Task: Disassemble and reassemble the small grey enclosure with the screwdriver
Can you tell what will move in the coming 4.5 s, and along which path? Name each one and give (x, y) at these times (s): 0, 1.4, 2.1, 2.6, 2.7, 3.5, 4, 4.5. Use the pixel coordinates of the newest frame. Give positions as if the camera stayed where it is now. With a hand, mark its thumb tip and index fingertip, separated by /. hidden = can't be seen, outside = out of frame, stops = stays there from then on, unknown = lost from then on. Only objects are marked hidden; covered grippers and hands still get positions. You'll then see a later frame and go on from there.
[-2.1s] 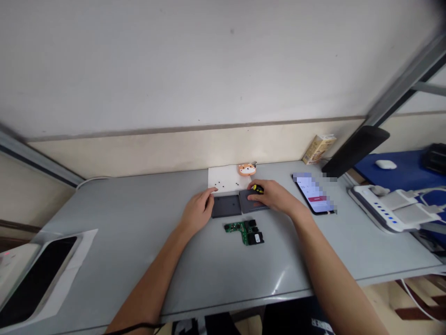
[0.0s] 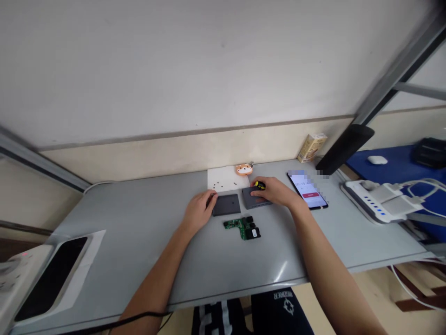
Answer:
black and yellow screwdriver: (259, 185) (244, 198) (242, 204) (268, 176) (260, 176) (255, 178) (259, 178) (252, 183)
green circuit board: (244, 226) (230, 194) (228, 201) (233, 203) stops
left hand: (216, 196)/(217, 196) (210, 202)/(214, 200) (211, 203)/(214, 199) (231, 211)/(231, 192) (232, 212)/(232, 192) (232, 210)/(232, 193) (230, 207)/(230, 194) (226, 199)/(227, 199)
right hand: (253, 194)/(253, 190) (235, 205)/(236, 196) (235, 213)/(233, 201) (273, 162)/(266, 174) (260, 166)/(257, 176) (260, 165)/(255, 176) (268, 161)/(259, 175) (258, 167)/(253, 180)

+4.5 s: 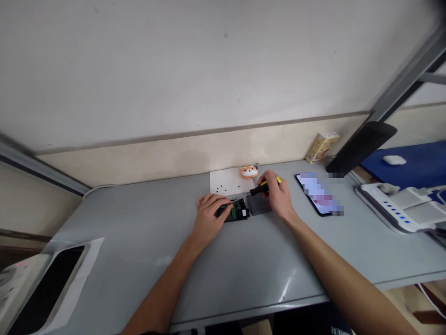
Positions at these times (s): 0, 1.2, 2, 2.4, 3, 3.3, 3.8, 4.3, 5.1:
black and yellow screwdriver: (259, 189) (259, 187) (252, 187) (250, 180) (256, 179) (247, 180) (253, 180) (254, 180) (250, 184)
left hand: (230, 205)/(231, 205) (239, 218)/(239, 200) (240, 218)/(238, 210) stops
right hand: (266, 171)/(259, 185) (253, 182)/(254, 187) (240, 184)/(247, 190) (240, 173)/(242, 176) (246, 170)/(253, 176) (254, 166)/(244, 171) (258, 163)/(247, 173) (259, 164)/(251, 175) (255, 167)/(250, 174)

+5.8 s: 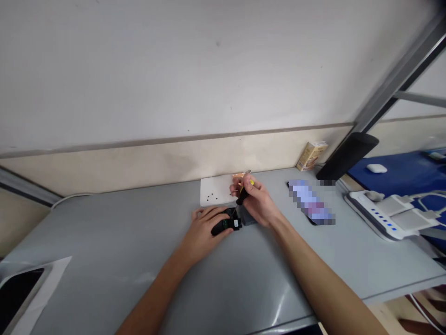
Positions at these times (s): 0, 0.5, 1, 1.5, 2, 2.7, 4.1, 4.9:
black and yellow screwdriver: (242, 195) (240, 193) (241, 192) (241, 193) (244, 192) (251, 188) (248, 192) (252, 189)

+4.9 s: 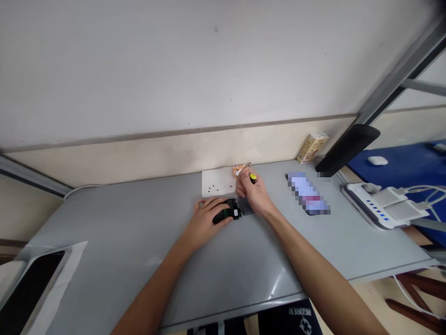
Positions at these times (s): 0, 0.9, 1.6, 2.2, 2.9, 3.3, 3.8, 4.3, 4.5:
black and yellow screwdriver: (249, 181) (241, 185) (244, 185) (242, 185) (246, 181) (248, 187) (250, 173) (239, 180) (238, 182)
left hand: (230, 217)/(230, 210) (230, 217)/(230, 210) (231, 216)/(231, 210) (230, 217)/(231, 209) (232, 217)/(232, 211) (231, 218)/(232, 211) (224, 210)/(227, 206) (215, 201)/(215, 198) (214, 200)/(215, 199)
right hand: (246, 168)/(243, 179) (245, 171)/(242, 177) (247, 171)/(249, 177) (244, 170)/(246, 177) (251, 165)/(242, 174) (242, 173)/(244, 181) (254, 164)/(252, 170) (249, 167)/(242, 174) (246, 168)/(240, 175)

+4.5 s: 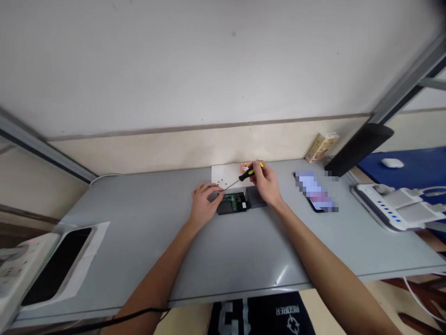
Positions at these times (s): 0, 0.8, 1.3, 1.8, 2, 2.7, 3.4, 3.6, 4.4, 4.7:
black and yellow screwdriver: (246, 175) (244, 178) (238, 180) (233, 177) (230, 178) (223, 172) (237, 173) (231, 173) (240, 175) (236, 177)
right hand: (255, 162)/(248, 169) (249, 166)/(245, 172) (239, 171)/(238, 175) (231, 167)/(234, 173) (229, 169)/(231, 175) (214, 169)/(221, 173) (234, 159)/(226, 160) (240, 158)/(228, 161) (238, 158)/(237, 166) (233, 161)/(240, 167)

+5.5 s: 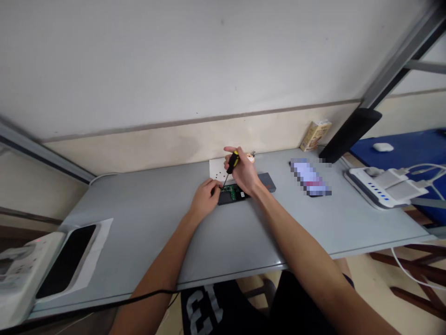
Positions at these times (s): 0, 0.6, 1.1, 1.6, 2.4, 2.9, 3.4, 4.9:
black and yellow screwdriver: (232, 164) (247, 154) (266, 178) (244, 192) (245, 172) (255, 171) (251, 174) (240, 170)
grey vented enclosure cover: (263, 184) (263, 184) (261, 186) (231, 195) (236, 185) (233, 179) stops
left hand: (217, 186)/(223, 188) (219, 189)/(223, 184) (227, 205)/(226, 179) (235, 207)/(230, 179) (225, 191)/(228, 189) (216, 180)/(222, 184) (218, 189)/(221, 182) (222, 188)/(224, 186)
right hand: (239, 146)/(228, 153) (237, 153)/(231, 149) (261, 195)/(251, 181) (237, 196)/(229, 185) (252, 162)/(245, 171) (266, 156)/(257, 167) (259, 159)/(252, 171) (245, 161)/(239, 169)

